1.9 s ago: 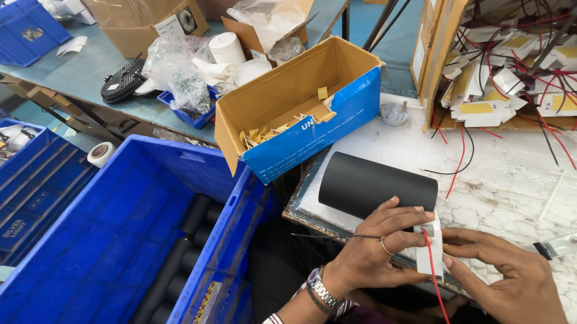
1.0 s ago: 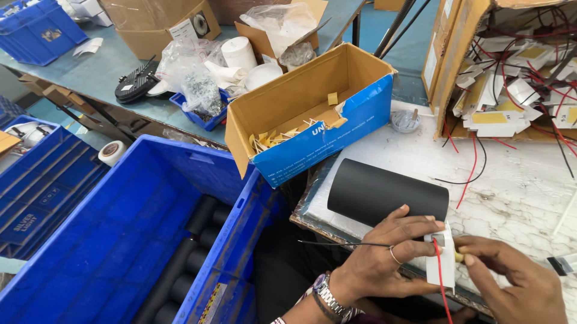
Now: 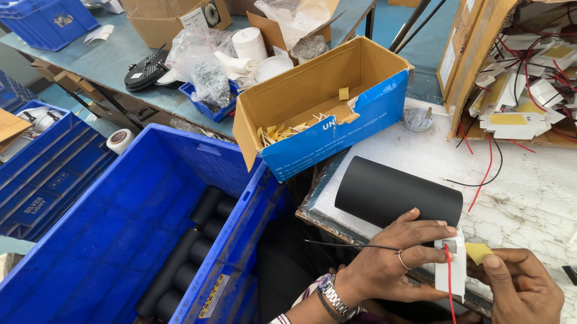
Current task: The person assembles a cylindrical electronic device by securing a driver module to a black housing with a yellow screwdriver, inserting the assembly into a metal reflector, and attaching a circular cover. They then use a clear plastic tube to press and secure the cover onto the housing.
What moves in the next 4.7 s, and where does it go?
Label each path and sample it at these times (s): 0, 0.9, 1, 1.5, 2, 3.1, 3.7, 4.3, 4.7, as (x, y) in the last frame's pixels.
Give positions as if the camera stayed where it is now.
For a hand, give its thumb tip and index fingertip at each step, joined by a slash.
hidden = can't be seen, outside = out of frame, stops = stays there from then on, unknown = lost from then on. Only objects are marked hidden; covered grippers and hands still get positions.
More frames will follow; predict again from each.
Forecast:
black cylindrical housing: (398, 195) (398, 195) (398, 195) (398, 195) (398, 195) (449, 183) (491, 195) (479, 190) (479, 190)
white driver module with wires: (450, 264) (456, 269) (461, 267) hidden hidden outside outside outside outside
yellow adhesive backing paper: (478, 252) (511, 127) (438, 71) (368, 86) (366, 91) stops
left hand: (446, 299)/(441, 265) (446, 301)/(444, 267) (442, 292)/(448, 265) (447, 255)/(458, 243) (520, 254)/(531, 247) (419, 235)/(489, 166) (491, 250)/(449, 169) (458, 202)/(476, 195) (477, 206)/(511, 179)
right hand: (489, 256)/(488, 257) (499, 130)/(508, 122) (443, 81)/(452, 71) (379, 90)/(379, 89) (489, 222)/(478, 204) outside outside outside outside

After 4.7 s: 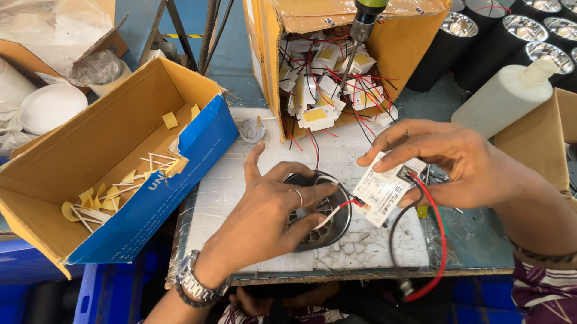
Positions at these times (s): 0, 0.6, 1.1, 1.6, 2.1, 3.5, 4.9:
black cylindrical housing: (316, 210) (316, 210) (316, 210) (316, 210) (316, 210) (316, 210) (331, 222)
white driver module with wires: (386, 187) (317, 207) (312, 215) (318, 220) (315, 218) (326, 221) (325, 217)
left hand: (319, 224)/(334, 191) (289, 229)/(301, 190) (292, 264)/(295, 212) (309, 277)/(318, 236) (305, 273)/(309, 230) (306, 245)/(307, 238) (335, 262)/(301, 190)
right hand: (404, 204)/(378, 169) (334, 221)/(330, 194) (330, 234)/(325, 207) (340, 244)/(325, 215) (348, 259)/(325, 226) (347, 248)/(326, 217) (439, 179)/(453, 155)

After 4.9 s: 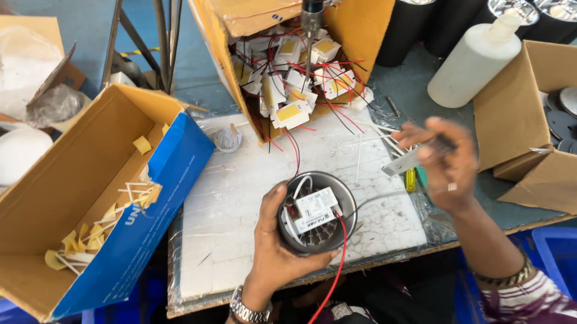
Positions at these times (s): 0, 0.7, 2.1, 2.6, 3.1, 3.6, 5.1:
white driver module with wires: (314, 210) (314, 210) (313, 217) (318, 214) (332, 217) stops
clear plastic tube: (415, 158) (313, 194) (375, 150) stops
left hand: (330, 251)/(282, 187) (328, 249)/(285, 186) (322, 264)/(286, 214) (328, 270)/(294, 231) (323, 278)/(290, 230) (314, 274)/(292, 236) (358, 194)/(366, 181)
right hand: (420, 151)/(430, 124) (358, 117)/(363, 185) (321, 220)/(304, 202) (323, 224)/(307, 192) (335, 226)/(319, 191) (345, 223)/(315, 192) (385, 162)/(386, 121)

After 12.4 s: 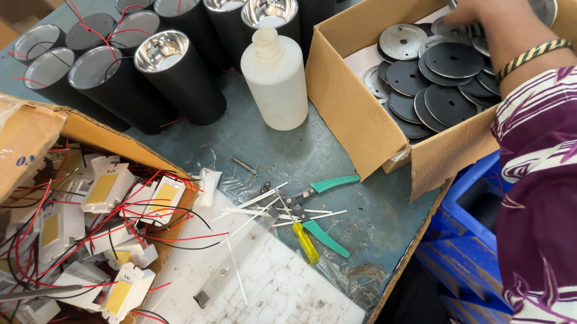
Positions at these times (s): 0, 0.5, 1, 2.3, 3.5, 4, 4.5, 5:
stack of round black covers: (523, 14) outside hidden (281, 167) (269, 226) stops
right hand: (436, 31)/(454, 12) (439, 21)/outside unknown

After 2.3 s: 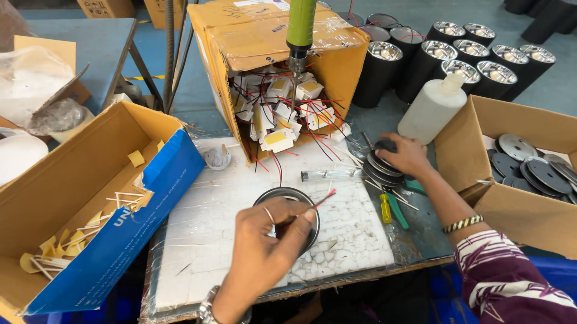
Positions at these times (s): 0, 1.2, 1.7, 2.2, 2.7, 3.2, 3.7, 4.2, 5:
black cylindrical housing: (286, 221) (286, 221) (286, 221) (276, 232) (278, 228) (275, 222) (270, 224) (271, 224) (275, 229)
round black cover: hidden (312, 209) (278, 227) (284, 227) (305, 224) (306, 238) (307, 223) (304, 221) (310, 225)
left hand: (307, 215)/(308, 214) (297, 216)/(291, 211) (251, 238)/(249, 211) (292, 271)/(265, 194) (300, 256)/(280, 192) (296, 258)/(277, 193) (299, 259)/(279, 196) (302, 256)/(279, 197) (301, 263)/(287, 194)
right hand: (378, 151)/(381, 136) (357, 229)/(308, 181) (274, 272)/(253, 225) (281, 266)/(256, 224) (300, 255)/(282, 214) (304, 268)/(283, 232) (295, 259)/(288, 214) (287, 252)/(285, 206) (296, 255)/(291, 212)

